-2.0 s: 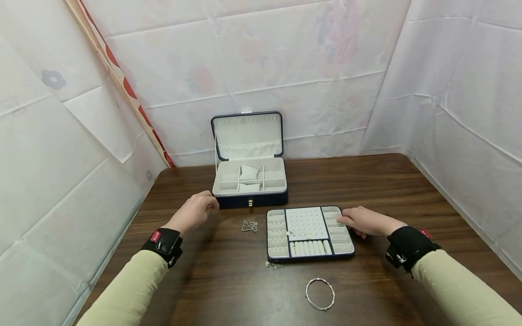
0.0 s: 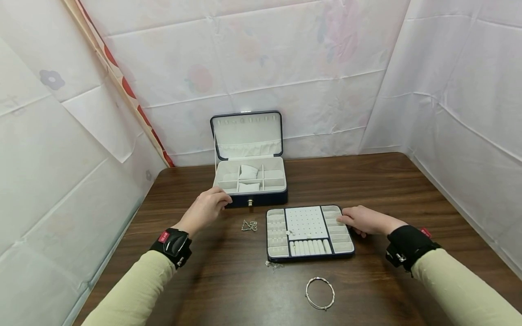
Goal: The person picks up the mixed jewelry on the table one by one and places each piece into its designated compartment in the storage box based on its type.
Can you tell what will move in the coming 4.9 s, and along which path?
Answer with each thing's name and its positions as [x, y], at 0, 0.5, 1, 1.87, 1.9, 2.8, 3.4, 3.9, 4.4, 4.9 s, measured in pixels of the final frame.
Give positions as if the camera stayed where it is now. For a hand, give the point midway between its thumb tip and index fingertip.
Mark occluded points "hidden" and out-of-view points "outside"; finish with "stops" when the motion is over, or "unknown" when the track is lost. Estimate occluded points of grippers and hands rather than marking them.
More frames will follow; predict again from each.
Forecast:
left hand: [221, 204] [231, 206] [241, 210] [249, 213] [249, 213] [256, 219] [257, 218] [261, 219] [268, 220] [273, 222]

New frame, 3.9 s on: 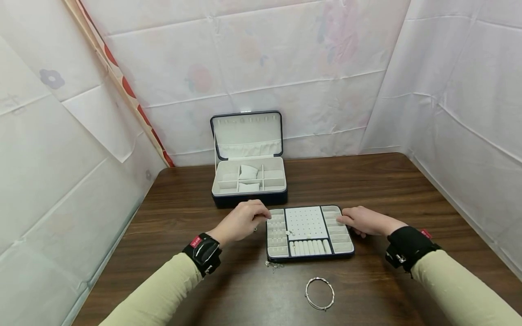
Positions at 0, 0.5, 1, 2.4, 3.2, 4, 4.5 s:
left hand: [261, 219] [268, 220] [273, 222] [281, 227] [283, 227] stops

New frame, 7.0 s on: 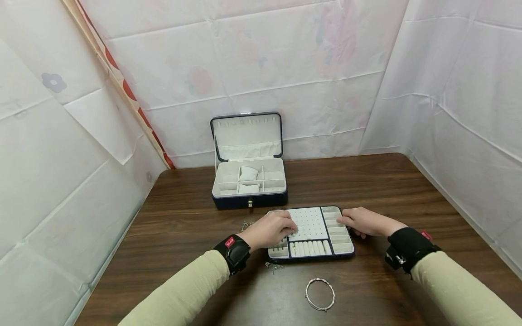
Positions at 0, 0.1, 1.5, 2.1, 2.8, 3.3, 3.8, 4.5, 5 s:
left hand: [289, 233] [289, 233] [241, 184] [210, 180] [205, 189] [207, 194] stops
right hand: [335, 225] [335, 225] [335, 226] [335, 227] [335, 226] [335, 227] [336, 228] [334, 222] [344, 215]

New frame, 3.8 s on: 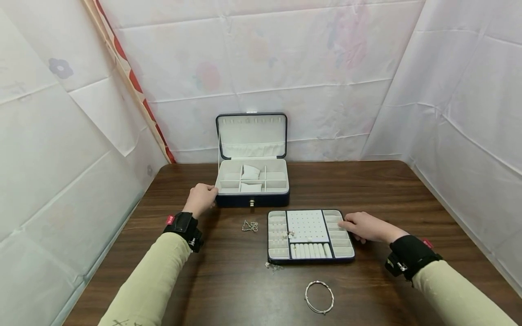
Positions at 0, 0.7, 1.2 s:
right hand: [337, 231] [335, 225] [345, 219]

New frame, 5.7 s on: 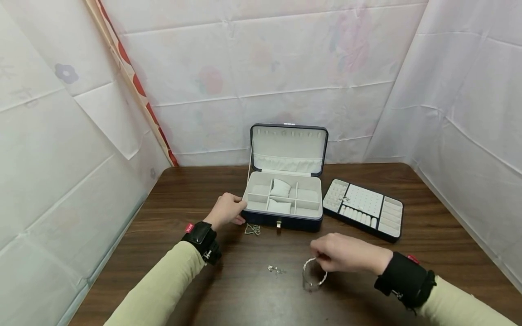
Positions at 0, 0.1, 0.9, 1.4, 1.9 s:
silver bangle: [315, 272] [314, 261] [316, 213] [316, 201] [316, 193]
right hand: [315, 261] [316, 253] [316, 208] [317, 197] [318, 189]

